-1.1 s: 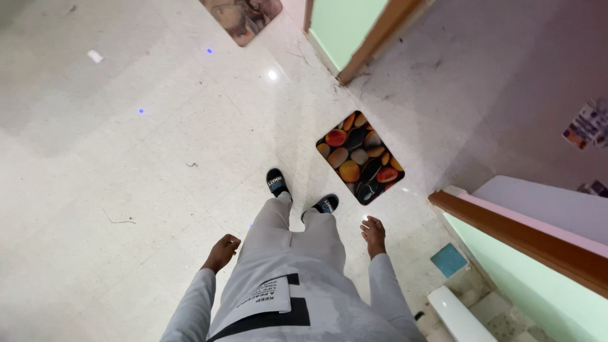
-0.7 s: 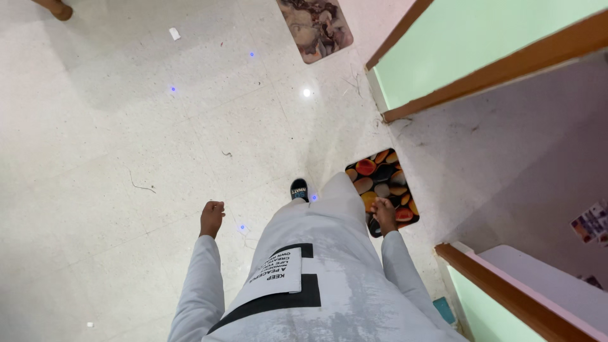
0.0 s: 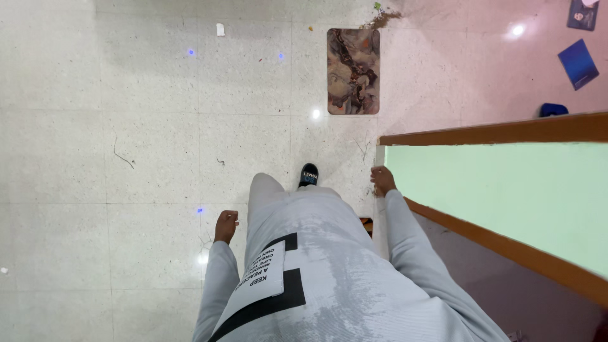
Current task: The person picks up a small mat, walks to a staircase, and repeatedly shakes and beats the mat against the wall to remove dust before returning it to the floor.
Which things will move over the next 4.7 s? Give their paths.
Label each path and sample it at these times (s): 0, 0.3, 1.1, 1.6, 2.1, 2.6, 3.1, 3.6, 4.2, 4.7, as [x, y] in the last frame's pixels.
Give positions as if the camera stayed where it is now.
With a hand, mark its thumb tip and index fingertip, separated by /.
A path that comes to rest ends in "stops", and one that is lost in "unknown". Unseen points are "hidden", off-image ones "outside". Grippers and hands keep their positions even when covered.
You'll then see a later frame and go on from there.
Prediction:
left hand: [239, 209]/[239, 210] [236, 191]/[236, 194] [181, 31]/[180, 37] [227, 41]/[225, 54] outside [179, 27]/[183, 40] outside/[95, 7] outside/[84, 2] outside outside
right hand: [370, 164]/[368, 165] [352, 101]/[353, 104] [313, 73]/[313, 77] outside outside outside outside outside outside outside

